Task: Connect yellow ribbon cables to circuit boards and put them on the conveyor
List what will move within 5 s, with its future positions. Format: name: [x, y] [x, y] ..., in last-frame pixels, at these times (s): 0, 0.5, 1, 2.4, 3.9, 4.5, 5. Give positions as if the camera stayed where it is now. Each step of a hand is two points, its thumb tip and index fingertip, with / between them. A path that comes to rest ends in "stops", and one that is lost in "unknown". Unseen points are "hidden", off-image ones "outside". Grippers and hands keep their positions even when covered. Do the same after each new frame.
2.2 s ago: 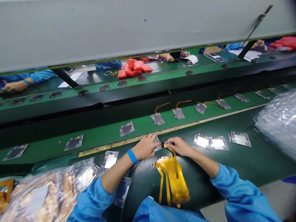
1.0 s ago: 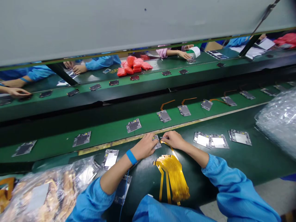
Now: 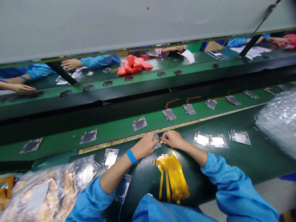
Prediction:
grey circuit board: [157, 142] [157, 141] [157, 141] [147, 119] stops
grey circuit board: [140, 123] [140, 123] [140, 123] [157, 119] [158, 142] [157, 141] [156, 140]
yellow ribbon cable: [172, 149] [172, 149] [173, 150] [154, 106] stops
yellow ribbon cable: hidden hidden hidden [177, 160] [172, 149] stops
left hand: [154, 147]/[156, 145] [156, 146]/[161, 144] [156, 146]/[161, 144] [154, 126]/[157, 119] [153, 147]/[158, 142] [154, 147]/[158, 144] [156, 146]/[162, 141]
right hand: [162, 140]/[162, 141] [162, 140]/[162, 141] [161, 140]/[160, 141] [171, 154]/[171, 153] [164, 139]/[164, 140] stops

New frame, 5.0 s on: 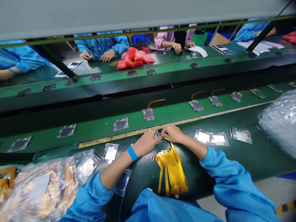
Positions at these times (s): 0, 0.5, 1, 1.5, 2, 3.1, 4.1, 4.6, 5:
grey circuit board: [157, 136] [157, 135] [157, 135] [157, 135] [157, 134] [156, 134] [156, 136] [154, 135] [145, 127]
yellow ribbon cable: [172, 145] [174, 146] [176, 150] [176, 149] [175, 148] [177, 149] [172, 144] [170, 138] [131, 106]
left hand: [156, 142]/[163, 138] [157, 142]/[161, 139] [156, 142]/[161, 138] [157, 142]/[162, 139] [157, 142]/[162, 138] [155, 143]/[161, 138] [153, 143]/[162, 137] [150, 141]/[155, 134] [133, 120]/[129, 112]
right hand: [162, 135]/[162, 137] [162, 133]/[162, 136] [166, 143]/[163, 137] [165, 137]/[163, 134] [164, 136]/[165, 137] [165, 146]/[161, 138] [164, 132]/[164, 134] [177, 143]/[175, 145] [178, 150]/[177, 151]

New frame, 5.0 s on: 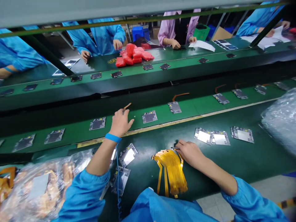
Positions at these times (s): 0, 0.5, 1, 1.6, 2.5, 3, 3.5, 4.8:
grey circuit board: [142, 126] [128, 115] stops
grey circuit board: [149, 117] [155, 115] [157, 125] [156, 139] [155, 138] [155, 137] [155, 136] [133, 125]
yellow ribbon cable: [128, 105] [138, 103] stops
yellow ribbon cable: [181, 160] [182, 162] [185, 162] [176, 151] [170, 146] [169, 146] [167, 144] [149, 121]
left hand: [132, 118]/[128, 110] [151, 121]/[153, 113] [150, 132]/[155, 122] [154, 142]/[159, 139] [154, 143]/[156, 140] [154, 143]/[158, 140] [156, 143]/[161, 139] [134, 130]/[138, 120]
right hand: [178, 149]/[177, 150] [182, 150]/[181, 152] [180, 151]/[180, 152] [169, 139]/[170, 142] [164, 137]/[162, 138] [163, 136]/[163, 138] [163, 136]/[162, 138] [171, 129]/[171, 130]

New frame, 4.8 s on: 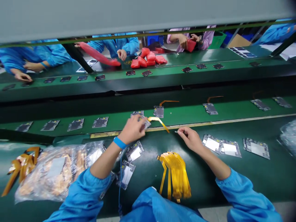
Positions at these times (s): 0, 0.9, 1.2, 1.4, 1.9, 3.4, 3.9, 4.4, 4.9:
grey circuit board: [145, 123] [132, 113] stops
grey circuit board: [137, 114] [154, 124] [160, 138] [160, 138] [160, 138] [160, 138] [160, 136] [160, 136] [162, 134]
yellow ribbon cable: [160, 121] [143, 103] stops
yellow ribbon cable: hidden [170, 170] [170, 171] [168, 168] [171, 161] [172, 147] [171, 147] [174, 150] [177, 141]
left hand: [142, 128]/[147, 119] [150, 129]/[156, 120] [157, 142]/[161, 134] [157, 144]/[164, 138] [158, 143]/[160, 141] [158, 143]/[161, 142] [159, 144]/[165, 141] [160, 144]/[164, 141] [160, 139]/[168, 131]
right hand: [178, 132]/[178, 133] [164, 163]/[163, 158] [163, 161]/[162, 159] [164, 161]/[163, 161] [169, 151]/[169, 153] [167, 138]/[166, 140] [166, 139]/[167, 141] [166, 138]/[165, 139] [174, 133]/[173, 135]

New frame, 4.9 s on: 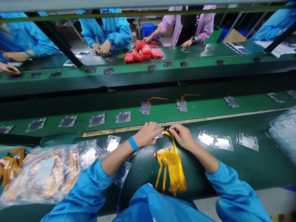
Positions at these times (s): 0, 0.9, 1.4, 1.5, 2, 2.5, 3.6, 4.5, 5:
grey circuit board: [158, 131] [166, 110] stops
grey circuit board: [123, 117] [132, 116] [155, 136] [155, 136] [156, 136] [155, 135] [155, 135] [154, 134] [151, 126]
yellow ribbon cable: [173, 138] [175, 99] stops
yellow ribbon cable: hidden [165, 168] [167, 160] [171, 155] [172, 148] [169, 146] [169, 146] [170, 148] [163, 126]
left hand: [157, 136]/[164, 128] [131, 121]/[135, 111] [154, 142]/[158, 133] [154, 142]/[159, 135] [154, 141]/[156, 138] [155, 142]/[154, 139] [155, 142]/[160, 137] [157, 140]/[161, 137] [152, 128]/[157, 121]
right hand: [170, 129]/[169, 131] [160, 158]/[159, 156] [164, 146]/[165, 148] [165, 142]/[165, 145] [163, 135]/[164, 137] [163, 135]/[163, 135] [162, 134]/[162, 136] [163, 134]/[162, 135] [167, 131]/[167, 133]

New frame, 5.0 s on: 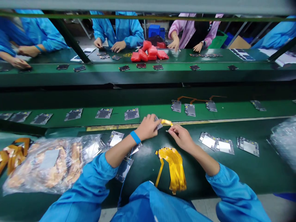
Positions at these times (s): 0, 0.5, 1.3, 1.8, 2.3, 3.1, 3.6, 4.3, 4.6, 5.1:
grey circuit board: [158, 123] [164, 110] stops
grey circuit board: [132, 114] [138, 114] [160, 134] [161, 134] [160, 134] [160, 133] [161, 133] [161, 133] [159, 124] [153, 111]
grey circuit board: [104, 113] [104, 113] [104, 113] [104, 113] [104, 113] [104, 113] [104, 113] [104, 113] [104, 113] [138, 112]
yellow ribbon cable: [170, 124] [165, 99] stops
yellow ribbon cable: hidden [170, 167] [176, 156] [176, 147] [174, 147] [175, 147] [176, 148] [176, 148] [173, 124] [163, 100]
left hand: [155, 127]/[160, 120] [135, 120]/[139, 112] [155, 141]/[161, 133] [156, 140]/[161, 137] [156, 141]/[158, 137] [158, 141]/[164, 136] [160, 139]/[165, 137] [157, 140]/[164, 137] [156, 129]/[161, 121] [136, 119]/[141, 113]
right hand: [169, 131]/[169, 133] [163, 159]/[161, 156] [168, 145]/[169, 147] [168, 136]/[169, 138] [166, 134]/[166, 135] [166, 134]/[165, 135] [165, 133]/[164, 135] [166, 134]/[166, 135] [173, 131]/[172, 133] [165, 161]/[163, 157]

